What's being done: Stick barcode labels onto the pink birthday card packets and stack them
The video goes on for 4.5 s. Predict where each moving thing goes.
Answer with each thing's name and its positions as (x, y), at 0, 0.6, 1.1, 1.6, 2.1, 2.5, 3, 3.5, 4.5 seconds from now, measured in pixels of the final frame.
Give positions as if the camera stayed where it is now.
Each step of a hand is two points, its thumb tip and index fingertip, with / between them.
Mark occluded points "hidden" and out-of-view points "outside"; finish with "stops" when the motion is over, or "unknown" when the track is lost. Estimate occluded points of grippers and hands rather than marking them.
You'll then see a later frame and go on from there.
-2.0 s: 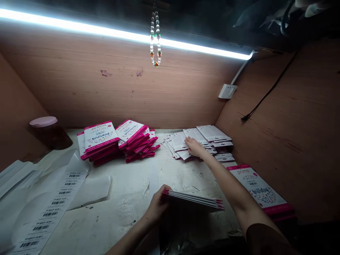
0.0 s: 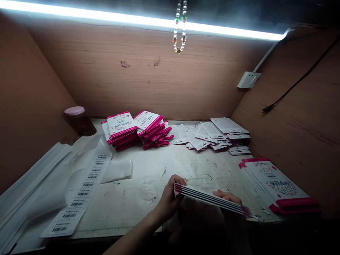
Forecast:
stack of pink birthday card packets: (209, 200) (168, 178) (170, 180) (169, 179) (169, 180) (167, 180) (167, 180) (171, 182) (168, 181)
white paper strip: hidden (171, 213) (170, 209) (169, 210) (169, 198) (169, 185) stops
left hand: (185, 189)/(182, 186) (167, 190)/(165, 171) (168, 205)/(170, 177) (166, 199)/(168, 171) (167, 199)/(170, 173) (169, 198)/(170, 176) (170, 190)/(169, 168) stops
right hand: (222, 201)/(223, 198) (180, 178)/(184, 173) (169, 153)/(168, 148) (170, 184)/(166, 182) (175, 194)/(171, 196) (172, 176)/(173, 179) (172, 175)/(173, 177) outside (170, 170)/(173, 161)

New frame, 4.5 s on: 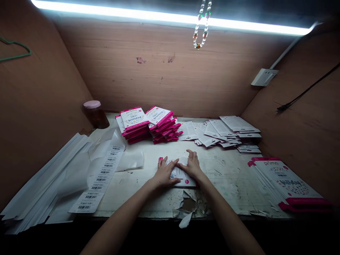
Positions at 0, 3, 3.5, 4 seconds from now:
left hand: (180, 182)/(179, 161) (48, 181)/(39, 184) (30, 183)/(35, 181) (105, 185)/(112, 178)

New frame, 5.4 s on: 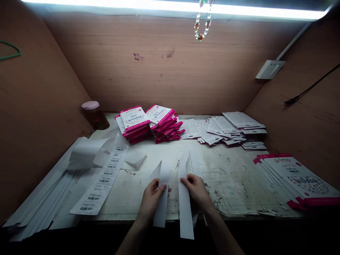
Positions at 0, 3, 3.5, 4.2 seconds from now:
white paper strip: (185, 198) (199, 182) stops
white paper strip: (162, 195) (183, 185) stops
white paper strip: hidden (27, 170) (191, 195) (218, 186)
white paper strip: hidden hidden (174, 193) (145, 181)
left hand: (169, 182)/(167, 179) (22, 187)/(24, 183) (179, 201)/(178, 196) (152, 179)/(146, 170)
right hand: (180, 175)/(184, 182) (199, 188)/(204, 181) (177, 185)/(177, 180) (212, 173)/(219, 164)

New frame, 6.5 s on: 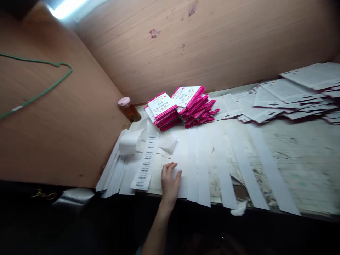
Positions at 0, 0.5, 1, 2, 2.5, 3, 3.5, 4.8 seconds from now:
white paper strip: (181, 166) (177, 178) stops
barcode label sheet: (147, 160) (147, 160) (147, 160) (125, 171) (124, 171) (131, 171) (127, 169) (137, 166)
barcode label: hidden hidden hidden hidden hidden (96, 221) (91, 212) (101, 197)
left hand: (179, 170)/(178, 165) (179, 177)/(181, 175) (146, 167)/(139, 164) (111, 154)/(118, 154) (107, 156)/(114, 154) (116, 152)/(118, 153) (110, 154)/(119, 152) (124, 150)/(126, 149)

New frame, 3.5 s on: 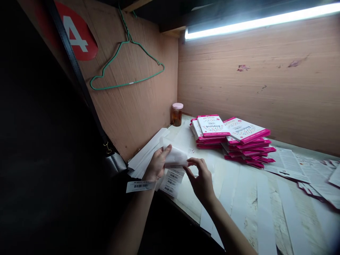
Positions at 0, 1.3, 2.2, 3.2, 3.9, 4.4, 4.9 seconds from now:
barcode label sheet: (174, 166) (178, 169) (179, 169) (178, 170) (181, 175) (183, 167) (180, 174)
barcode label: (141, 186) (144, 177) (144, 182) (144, 175) (146, 182) (145, 178) (146, 182)
barcode label: hidden (152, 189) (152, 195) (152, 190) (152, 195) (153, 193) (153, 196)
barcode label: hidden hidden hidden hidden hidden (178, 170) (155, 165)
left hand: (174, 147)/(175, 148) (178, 148)/(177, 148) (178, 147)/(180, 148) (176, 145)/(176, 145) (183, 151)/(182, 151) (181, 148)/(179, 148) (181, 149)/(180, 148)
right hand: (188, 166)/(188, 162) (153, 197)/(156, 200) (188, 163)/(188, 156) (149, 213)/(159, 202) (190, 164)/(187, 160) (191, 175)/(188, 176) (180, 163)/(185, 157)

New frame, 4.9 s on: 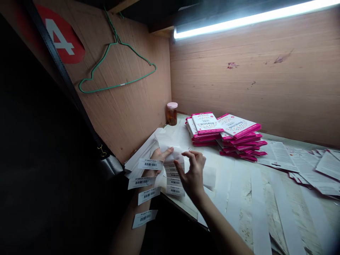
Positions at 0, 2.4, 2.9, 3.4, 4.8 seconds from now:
barcode label sheet: (174, 171) hidden hidden hidden (201, 169)
stack of pink birthday card packets: hidden outside outside outside (328, 225)
right hand: (175, 161)/(179, 154) outside outside outside outside

